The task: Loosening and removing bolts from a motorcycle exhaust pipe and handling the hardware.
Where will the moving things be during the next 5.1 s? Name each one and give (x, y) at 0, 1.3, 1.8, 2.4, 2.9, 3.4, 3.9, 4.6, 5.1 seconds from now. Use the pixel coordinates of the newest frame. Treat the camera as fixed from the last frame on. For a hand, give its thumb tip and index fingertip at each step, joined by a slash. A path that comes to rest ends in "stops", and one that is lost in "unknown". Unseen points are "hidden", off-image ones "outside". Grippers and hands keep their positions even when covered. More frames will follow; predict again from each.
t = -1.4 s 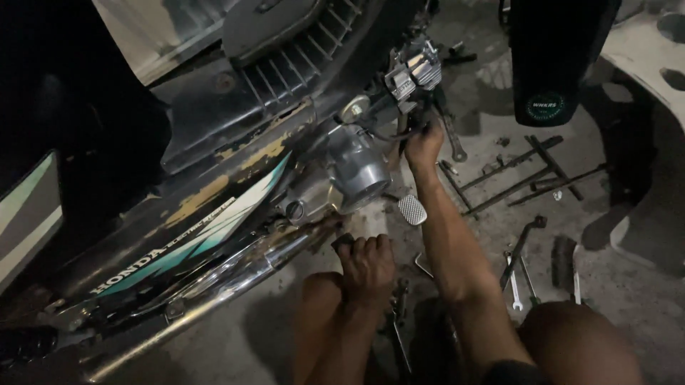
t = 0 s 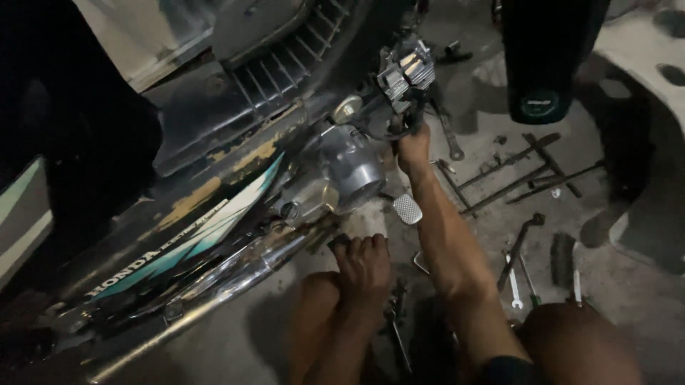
left hand: (375, 241)/(372, 248) (385, 240)/(378, 247) (386, 235)/(376, 241) (215, 292)/(214, 281) (202, 286)/(224, 262) (202, 276)/(213, 252) (234, 270)/(246, 259) (346, 235)/(335, 225) (367, 238)/(360, 235)
right hand: (395, 123)/(396, 116) (417, 114)/(405, 116) (411, 242)/(414, 240) (394, 276)/(395, 259) (413, 283)/(418, 270) (401, 292)/(406, 267) (390, 292)/(390, 282) (413, 279)/(412, 269) (416, 274)/(417, 267)

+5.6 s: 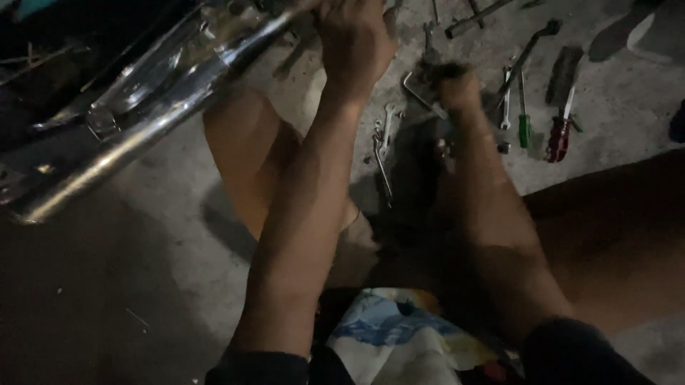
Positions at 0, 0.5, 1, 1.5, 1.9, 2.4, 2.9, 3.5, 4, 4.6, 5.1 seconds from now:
small metal bolt with nut: hidden hidden hidden outside (398, 17) (396, 9) (392, 18) stops
left hand: (392, 14)/outside (389, 4)/outside (418, 15)/outside outside (403, 17)/outside (402, 14)/outside (398, 22)/outside stops
right hand: (442, 78)/(440, 69) (439, 114)/(443, 106) (452, 54)/(454, 42) outside (416, 13)/(416, 16) (417, 10)/(410, 26) (412, 17)/(413, 13) (414, 11)/(414, 12) (410, 18)/(411, 14) (413, 17)/(414, 11) (411, 16)/(409, 21)

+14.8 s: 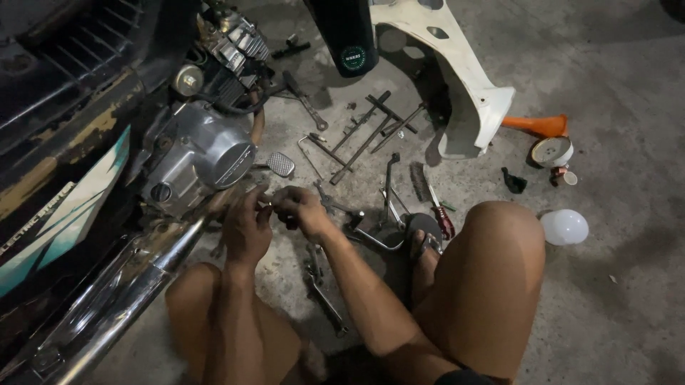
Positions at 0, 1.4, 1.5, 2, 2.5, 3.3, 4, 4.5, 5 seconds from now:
small metal bolt with nut: (267, 204) (273, 191) (277, 188) (280, 194) stops
right hand: (277, 201)/(276, 206) (286, 189)/(286, 190) (286, 186)/(286, 188) (287, 186)/(291, 186) (282, 191)/(286, 185) (284, 193)/(287, 187) (283, 196)/(285, 192) (282, 187)/(289, 177) (279, 190)/(280, 184)

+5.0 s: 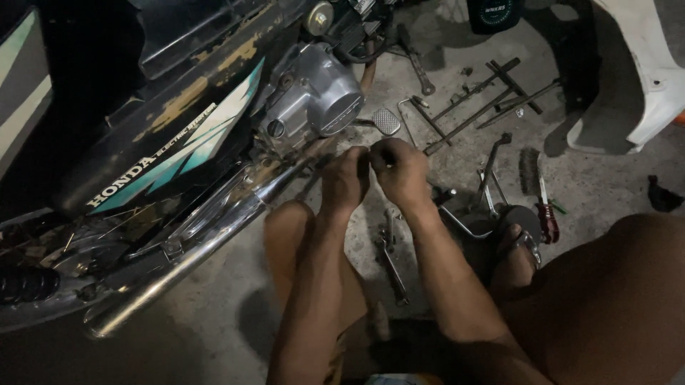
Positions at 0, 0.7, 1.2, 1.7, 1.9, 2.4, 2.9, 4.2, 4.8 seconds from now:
right hand: (376, 152)/(379, 147) (372, 153)/(375, 157) (374, 157)/(377, 157) (377, 145)/(378, 166) (373, 150)/(377, 152) (377, 146)/(377, 166) (378, 149)/(379, 159) (372, 153)/(381, 138) (373, 154)/(374, 156)

